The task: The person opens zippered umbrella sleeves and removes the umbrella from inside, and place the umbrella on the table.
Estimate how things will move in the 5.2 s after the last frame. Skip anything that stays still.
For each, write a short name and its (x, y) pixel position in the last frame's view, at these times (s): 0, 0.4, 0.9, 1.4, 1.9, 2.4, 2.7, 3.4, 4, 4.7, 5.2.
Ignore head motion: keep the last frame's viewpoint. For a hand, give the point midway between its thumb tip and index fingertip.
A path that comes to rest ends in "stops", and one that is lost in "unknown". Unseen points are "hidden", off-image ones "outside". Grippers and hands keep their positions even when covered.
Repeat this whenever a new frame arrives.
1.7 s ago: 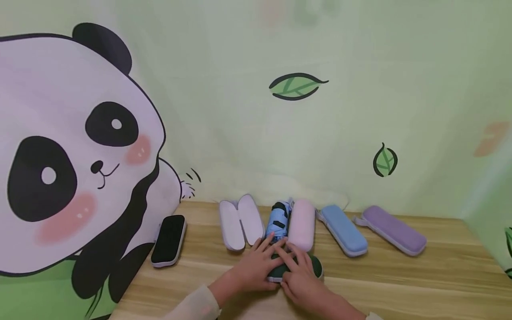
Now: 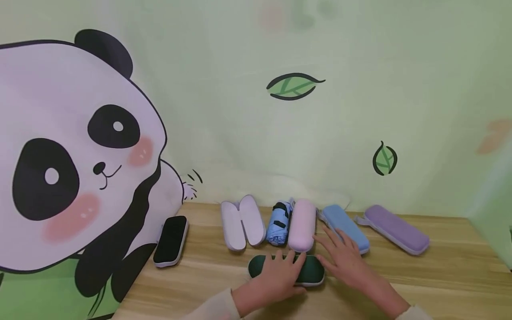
dark green zippered umbrella case: (286, 270) (286, 280) (278, 278) (279, 278) (274, 273) (268, 273) (266, 275) (275, 282) stops
dark green folded umbrella: hidden hidden hidden hidden hidden (274, 275) (274, 275) (288, 279) (286, 277) (293, 277) (293, 276)
open pale lilac umbrella case: (242, 222) (242, 222) (242, 222) (242, 222) (242, 222) (242, 222) (231, 222) stops
left hand: (299, 264) (290, 278) (294, 290) (291, 286) (280, 283) (266, 280) (256, 283) (274, 291) (274, 282) stops
right hand: (308, 240) (313, 241) (314, 243) (315, 243) (306, 243) (303, 244) (300, 246) (279, 252) (271, 255) (278, 255) (279, 253)

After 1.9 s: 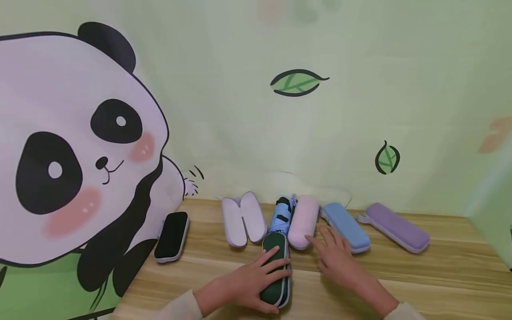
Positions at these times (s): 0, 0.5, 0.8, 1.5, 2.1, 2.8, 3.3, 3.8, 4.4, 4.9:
dark green zippered umbrella case: (275, 269) (270, 269) (268, 271) (276, 279) (273, 277) (276, 277) (276, 276) (276, 278) (256, 277) (257, 278)
dark green folded umbrella: hidden (275, 271) (275, 271) (289, 276) (287, 274) (293, 273) (294, 273) (296, 272) (304, 276) (301, 283)
open pale lilac umbrella case: (243, 219) (243, 219) (232, 219) stops
left hand: (281, 280) (267, 276) (258, 280) (275, 287) (275, 279) (275, 282) (274, 281) (274, 281) (254, 288) (268, 279)
right hand: (307, 240) (304, 242) (301, 243) (280, 249) (272, 252) (279, 252) (280, 250) (284, 245) (288, 250) (288, 256)

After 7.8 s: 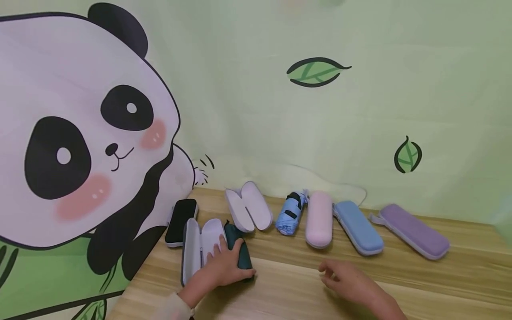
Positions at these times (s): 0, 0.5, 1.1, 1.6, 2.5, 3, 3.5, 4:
dark green zippered umbrella case: (203, 253) (204, 212) (209, 208) stops
dark green folded umbrella: (239, 251) (232, 216) (237, 214) stops
black zippered umbrella case: (182, 222) (182, 222) (182, 222) (182, 222) (179, 223) (179, 229) (177, 258) (213, 279)
open pale lilac umbrella case: (249, 207) (253, 207) (260, 209) (265, 213) stops
left hand: (247, 246) (239, 213) (244, 199) (248, 201) (187, 208) (188, 216) (186, 241) (217, 269)
right hand: (312, 267) (313, 264) (314, 262) (306, 262) (329, 265) stops

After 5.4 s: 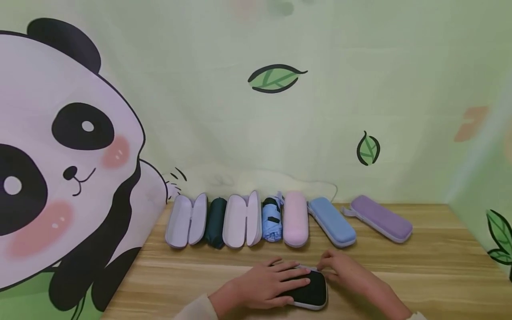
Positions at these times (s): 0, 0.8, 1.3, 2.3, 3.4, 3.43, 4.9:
black zippered umbrella case: (298, 287) (297, 287) (297, 286) (297, 287) (297, 283) (298, 283) (298, 270)
right hand: (312, 265) (312, 265) (312, 263) (318, 270) (322, 282) (322, 282) (311, 273)

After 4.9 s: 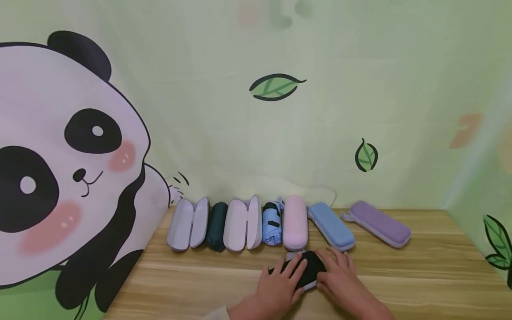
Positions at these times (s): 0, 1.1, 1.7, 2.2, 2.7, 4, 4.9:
black zippered umbrella case: (298, 273) (295, 284) (300, 283) (302, 283) (302, 283) (305, 284) (293, 291)
left hand: (300, 267) (292, 290) (298, 287) (300, 286) (302, 286) (309, 283) (291, 281)
right hand: (310, 276) (308, 262) (311, 268) (315, 278) (313, 275) (327, 302) (315, 261)

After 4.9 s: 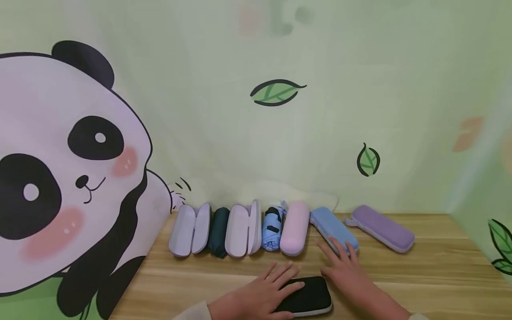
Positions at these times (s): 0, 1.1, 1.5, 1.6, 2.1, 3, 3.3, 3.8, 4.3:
black zippered umbrella case: (296, 298) (296, 279) (295, 279) (296, 278) (293, 278) (296, 280) (295, 279) (297, 279) (296, 284)
left hand: (293, 287) (297, 272) (297, 272) (297, 271) (299, 275) (298, 274) (300, 270) (306, 262) (304, 282)
right hand: (318, 267) (323, 268) (319, 281) (315, 282) (303, 287) (295, 287) (312, 268) (321, 250) (322, 251)

